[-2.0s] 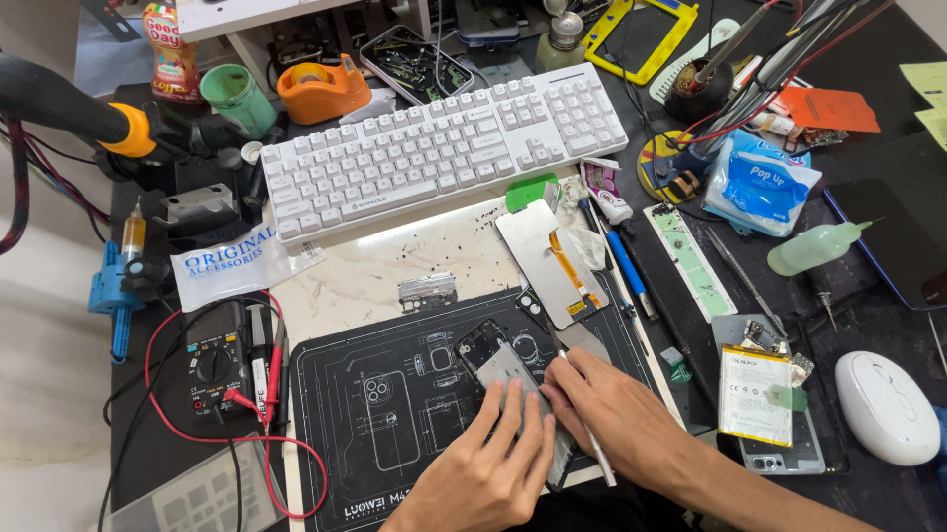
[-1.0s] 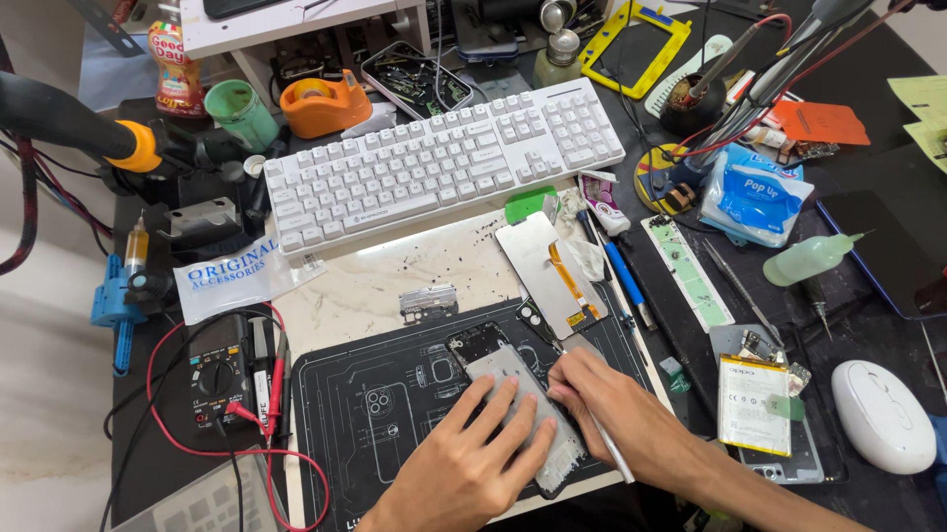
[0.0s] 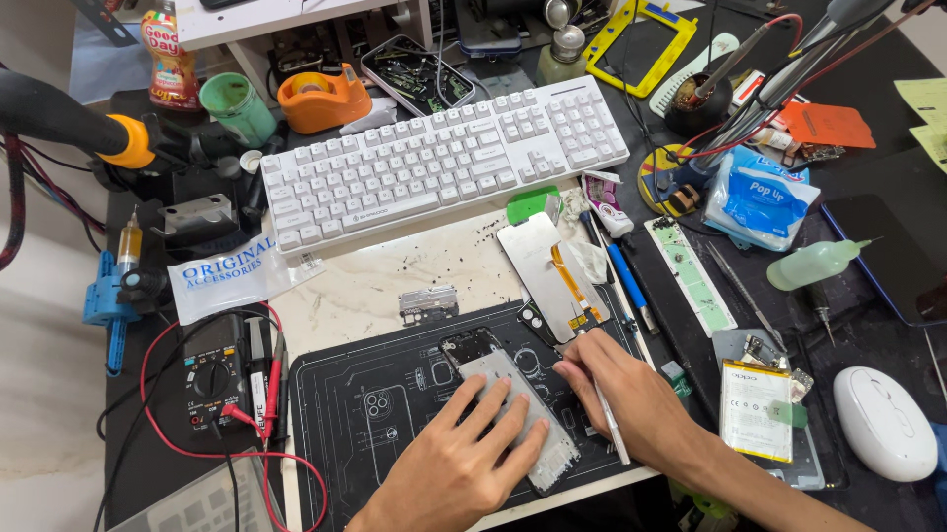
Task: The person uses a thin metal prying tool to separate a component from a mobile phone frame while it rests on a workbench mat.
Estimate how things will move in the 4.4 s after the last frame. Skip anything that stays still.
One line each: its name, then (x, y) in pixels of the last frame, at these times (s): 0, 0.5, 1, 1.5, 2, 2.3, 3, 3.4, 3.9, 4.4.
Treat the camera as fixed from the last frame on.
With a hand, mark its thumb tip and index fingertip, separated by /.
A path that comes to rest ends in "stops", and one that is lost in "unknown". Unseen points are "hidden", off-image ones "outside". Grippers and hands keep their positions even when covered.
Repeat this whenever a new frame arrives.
silver phone frame: (511, 406) (508, 404) (487, 399) (484, 398) (483, 399) (482, 399) (480, 403) stops
thin metal prying tool: (602, 402) (617, 388) (616, 414) (600, 422) (591, 417) (591, 424) (602, 457) stops
left hand: (519, 458)/(534, 421) (518, 454)/(535, 419) (499, 444)/(513, 406) (499, 443)/(512, 406) (499, 445)/(512, 408) (497, 445)/(513, 407) (496, 453)/(512, 405) (495, 451)/(509, 406) stops
right hand: (563, 372)/(574, 364) (562, 359)/(589, 358) (568, 375)/(551, 351) (563, 404)/(568, 381) (556, 404)/(559, 380) (554, 411)/(555, 393) (570, 445)/(567, 427) stops

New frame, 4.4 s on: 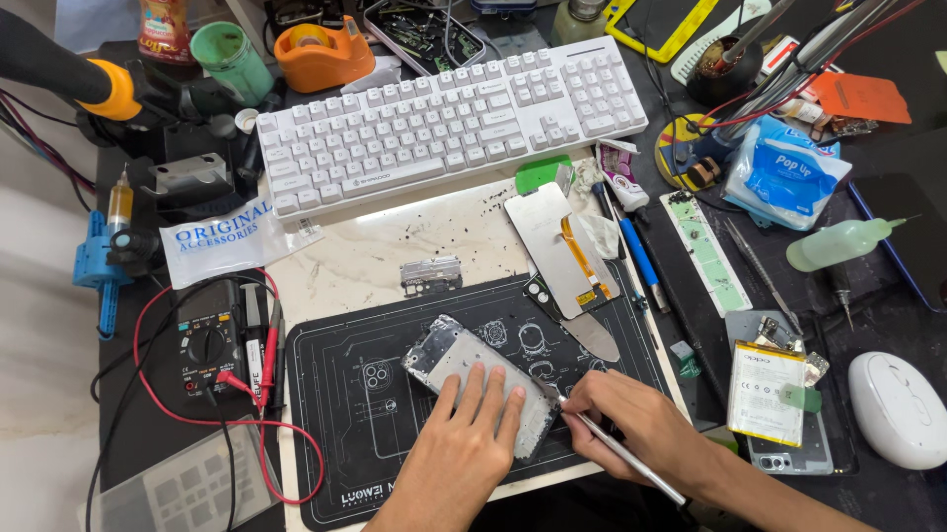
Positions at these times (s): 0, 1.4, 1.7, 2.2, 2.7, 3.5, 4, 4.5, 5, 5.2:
silver phone frame: (481, 384) (482, 380) (486, 399) stops
left hand: (494, 432)/(514, 386) (489, 439)/(514, 383) (510, 452)/(522, 397) (507, 451)/(524, 397) (504, 451)/(525, 398) (503, 453)/(523, 401) (501, 450)/(525, 402) stops
right hand: (575, 426)/(574, 407) (569, 428)/(565, 406) (569, 430)/(570, 413) (555, 427)/(556, 404) (562, 430)/(565, 414) (559, 431)/(567, 419) (554, 431)/(562, 416) (554, 428)/(562, 415) stops

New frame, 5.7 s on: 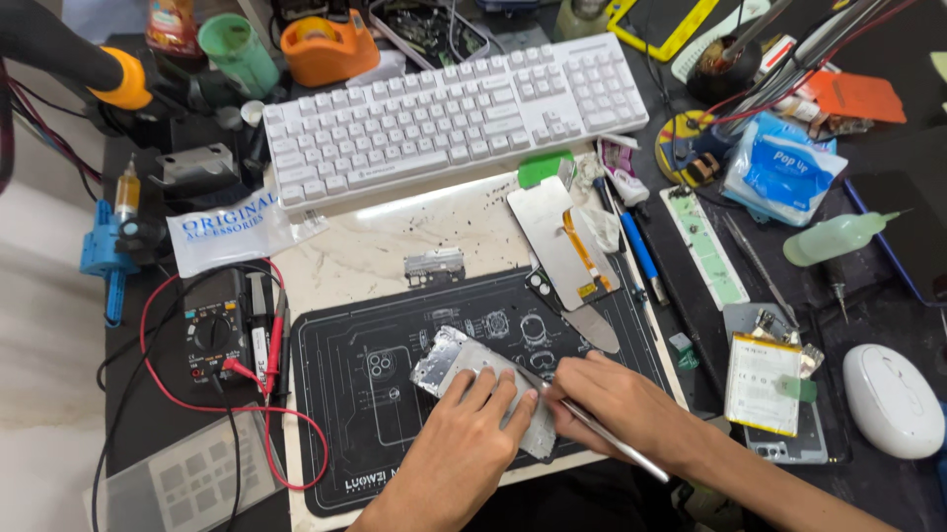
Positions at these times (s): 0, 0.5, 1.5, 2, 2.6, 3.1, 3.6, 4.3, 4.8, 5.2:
right hand: (558, 417)/(563, 401) (554, 417)/(559, 401) (551, 414)/(556, 399) (554, 420)/(563, 405) (555, 421)/(562, 405) (558, 421)/(567, 406) (556, 417)/(562, 403) (553, 419)/(559, 405) (553, 417)/(558, 403) (543, 409)/(545, 392)

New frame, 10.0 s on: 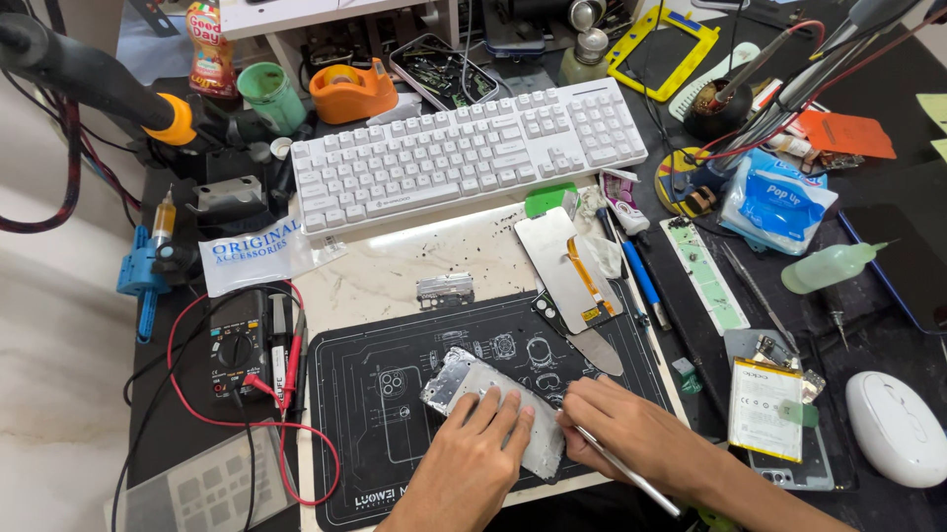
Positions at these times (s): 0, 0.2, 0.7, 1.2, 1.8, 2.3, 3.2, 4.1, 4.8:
thin metal prying tool: (610, 455) (605, 453) (613, 452) (607, 448) (612, 453) (607, 446) (586, 433) (588, 431) (580, 431)
right hand: (573, 442)/(571, 427) (569, 442)/(570, 426) (569, 436)/(569, 423) (568, 436)/(567, 421) (570, 433)/(567, 421) (561, 433)/(564, 417) (547, 423)/(552, 408) (552, 423)/(555, 406) (540, 420)/(541, 404)

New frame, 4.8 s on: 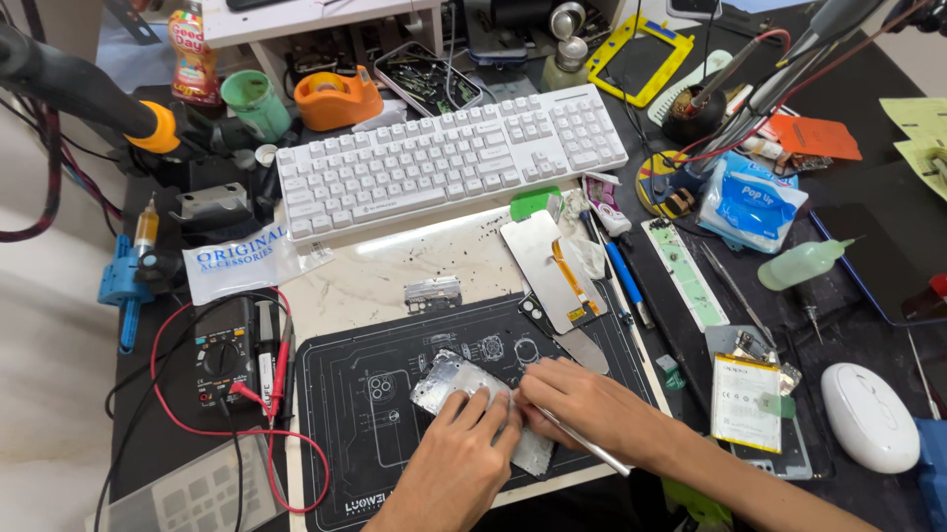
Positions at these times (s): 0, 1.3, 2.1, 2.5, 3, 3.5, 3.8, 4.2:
silver phone frame: (485, 411) (495, 414) (493, 422) (492, 419) (491, 418) (491, 418) (493, 417) (514, 399)
thin metal prying tool: (568, 430) (571, 430) (579, 439) (580, 434) (574, 430) (565, 424) (562, 419) (574, 362)
left hand: (496, 458)/(508, 412) (472, 438)/(493, 396) (485, 447)/(501, 404) (485, 449)/(504, 403) (484, 452)/(502, 403) (482, 451)/(500, 402) (482, 452)/(499, 401) (500, 431)/(517, 385)
right hand: (529, 421)/(529, 405) (532, 425)/(529, 407) (542, 431)/(542, 415) (537, 426)/(539, 409) (535, 418)/(540, 406) (528, 412)/(536, 404) (522, 411)/(526, 398) (524, 344)/(521, 346)

